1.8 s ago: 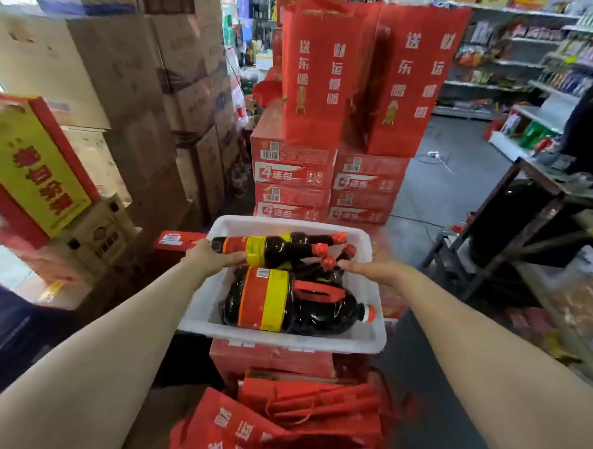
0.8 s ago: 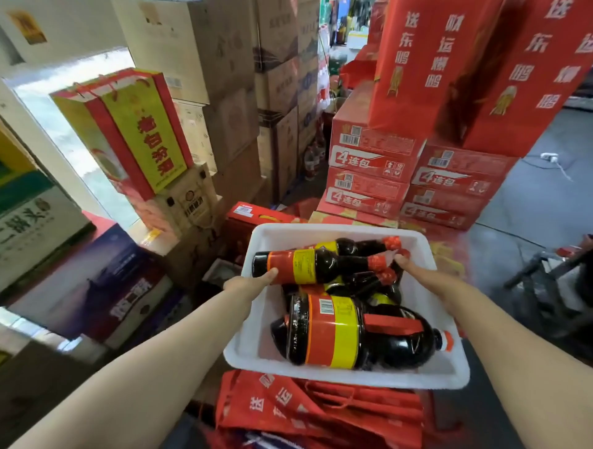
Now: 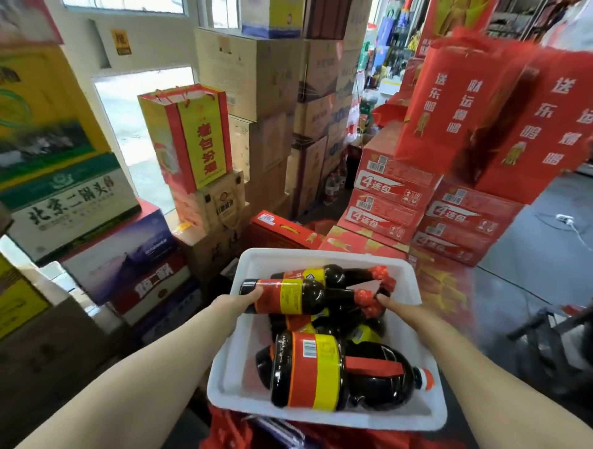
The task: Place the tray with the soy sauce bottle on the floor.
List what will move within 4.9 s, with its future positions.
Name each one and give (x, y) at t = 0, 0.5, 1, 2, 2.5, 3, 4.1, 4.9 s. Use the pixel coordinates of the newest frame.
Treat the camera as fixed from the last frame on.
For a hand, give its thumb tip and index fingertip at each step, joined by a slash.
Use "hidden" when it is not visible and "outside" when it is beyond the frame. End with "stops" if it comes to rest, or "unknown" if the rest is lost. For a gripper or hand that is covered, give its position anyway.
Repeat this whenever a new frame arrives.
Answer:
white plastic tray: (327, 338) outside hidden hidden hidden hidden hidden hidden
large soy sauce bottle with red handle: (347, 372) outside hidden hidden hidden hidden hidden hidden
slim soy sauce bottle: (302, 296) outside hidden hidden hidden hidden hidden hidden
slim soy sauce bottle: (365, 331) (236, 437) outside hidden hidden hidden hidden hidden
left hand: (262, 288)/(238, 302) outside unknown
right hand: (372, 292)/(407, 311) (228, 398)/(294, 371) unknown

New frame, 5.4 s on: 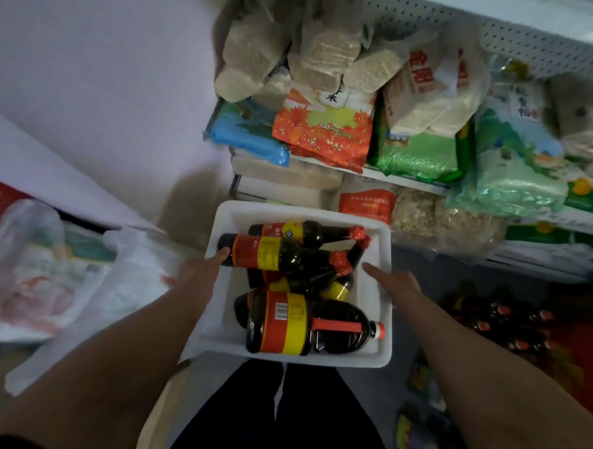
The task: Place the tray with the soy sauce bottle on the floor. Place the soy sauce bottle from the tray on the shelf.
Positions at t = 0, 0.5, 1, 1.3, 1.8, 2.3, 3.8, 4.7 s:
white plastic tray: (296, 283) (292, 249) (299, 248) (298, 248) (298, 239) (301, 233) stops
large soy sauce bottle with red handle: (309, 324) (307, 265) (311, 256) (312, 255) (315, 245) (311, 247) (319, 217) (434, 186)
slim soy sauce bottle: (278, 254) (280, 215) (288, 215) stops
slim soy sauce bottle: (283, 289) (287, 248) (291, 246) (293, 245) (297, 240) stops
slim soy sauce bottle: (337, 285) (331, 250) (331, 249) (331, 248) (331, 243) stops
left hand: (230, 237)/(218, 270) (235, 200)/(226, 216) (250, 200)/(239, 219) (257, 194)/(236, 218) (304, 204)/(292, 209) (301, 226)/(289, 226) (306, 208)/(301, 223) (440, 178)/(418, 163)
right hand: (359, 263)/(384, 281) (352, 223)/(369, 239) (353, 220)/(365, 236) (351, 216)/(365, 234) (353, 217)/(369, 230) (336, 246)/(341, 260) (335, 204)/(331, 210) (465, 127)/(460, 141)

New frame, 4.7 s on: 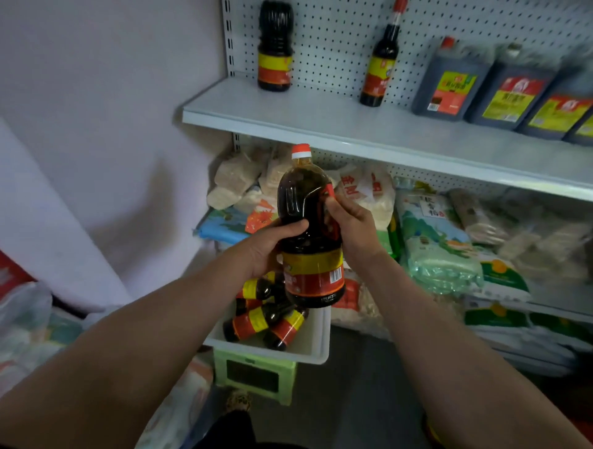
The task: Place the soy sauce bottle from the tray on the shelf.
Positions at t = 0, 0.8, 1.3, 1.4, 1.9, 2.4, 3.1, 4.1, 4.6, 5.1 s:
large soy sauce bottle with red handle: (309, 231) (302, 96) (303, 52) (303, 54) (307, 54) (309, 49) (312, 42) stops
left hand: (315, 228)/(313, 225) (317, 88)/(305, 91) (310, 48)/(302, 44) (303, 52)/(297, 46) (299, 63)/(291, 63) (305, 53)/(296, 55) (311, 45)/(302, 49) (298, 61)/(286, 71) (289, 121)/(274, 106) (275, 209)/(259, 191)
right hand: (325, 201)/(319, 207) (304, 131)/(324, 74) (304, 90)/(326, 44) (307, 93)/(325, 51) (307, 88)/(322, 84) (312, 81)/(317, 74) (317, 71)/(319, 71) (319, 70)/(334, 67) (308, 124)/(319, 101) (305, 217)/(316, 194)

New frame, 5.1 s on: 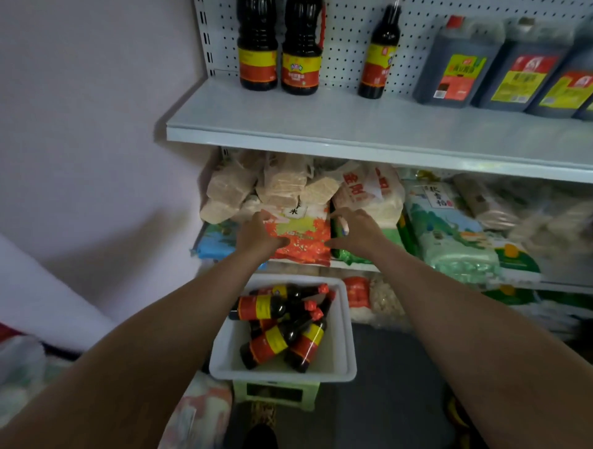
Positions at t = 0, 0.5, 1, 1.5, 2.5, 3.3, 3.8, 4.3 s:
white plastic tray: (283, 329) (283, 329) (277, 343) (281, 331) (358, 249) stops
slim soy sauce bottle: (271, 307) (271, 307) (264, 305) (263, 309) (342, 257) (407, 75) (420, 69) (414, 55)
left hand: (291, 241)/(269, 220) (296, 292)/(281, 278) (300, 311)/(295, 298) (301, 313)/(296, 306) (344, 223)/(348, 227) (402, 111)/(388, 84) (412, 103)/(401, 81) (405, 85)/(393, 85)
right hand: (325, 246)/(332, 217) (327, 305)/(339, 289) (336, 318)/(349, 323) (345, 329)/(347, 339) (347, 275)/(341, 271) (405, 106)/(398, 98) (419, 103)/(421, 90) (418, 90)/(414, 88)

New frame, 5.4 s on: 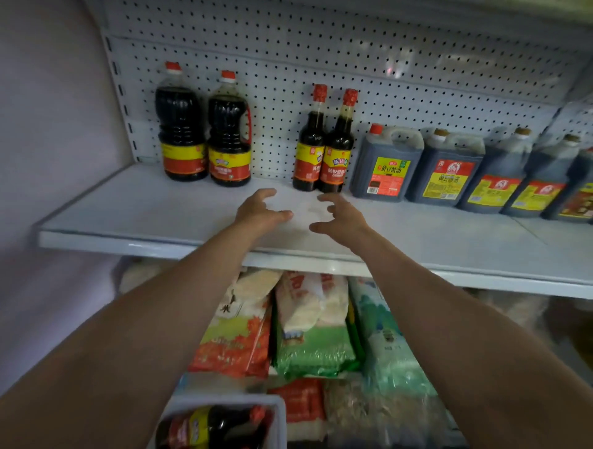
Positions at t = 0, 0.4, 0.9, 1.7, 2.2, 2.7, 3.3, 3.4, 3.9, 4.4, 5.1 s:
white plastic tray: (221, 424) (221, 424) (221, 424) outside outside outside outside outside outside outside hidden
slim soy sauce bottle: outside outside outside outside outside outside (235, 406) (262, 350) (300, 209) (311, 180) (309, 160)
left hand: (293, 212)/(274, 191) (235, 313)/(225, 271) (229, 400)/(220, 353) outside outside (219, 435)/(220, 425) (273, 296)/(280, 293) (257, 287)/(266, 275) (299, 255)/(285, 203) (302, 212)/(293, 182) (299, 188)/(294, 166)
right hand: (309, 226)/(319, 199) (282, 317)/(288, 278) (269, 396)/(279, 358) outside outside outside (231, 421)/(250, 359) (252, 369)/(277, 321) (295, 246)/(312, 206) (309, 217)/(321, 195) (306, 190)/(318, 182)

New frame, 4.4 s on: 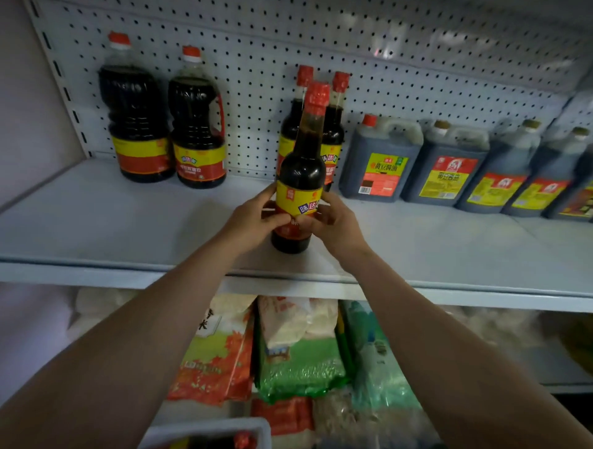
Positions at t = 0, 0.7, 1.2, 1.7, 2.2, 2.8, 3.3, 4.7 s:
slim soy sauce bottle: (300, 179) (298, 152) (295, 155) (298, 157) (298, 157) (298, 157) (297, 152) (290, 200)
slim soy sauce bottle: (291, 130) (291, 130) (291, 130) (291, 130) (294, 133) (277, 131) (279, 145) (279, 145)
left hand: (289, 216)/(279, 181) (286, 186)/(280, 160) (283, 188)/(279, 164) (263, 148)/(281, 161) (270, 134)/(289, 155) (269, 150)/(285, 159) (285, 170)/(280, 161) (210, 432)/(195, 393)
right hand: (298, 222)/(311, 195) (294, 187)/(307, 177) (292, 190)/(307, 179) (322, 154)/(309, 151) (318, 150)/(302, 151) (328, 158)/(310, 160) (306, 169)/(306, 166) (252, 436)/(271, 398)

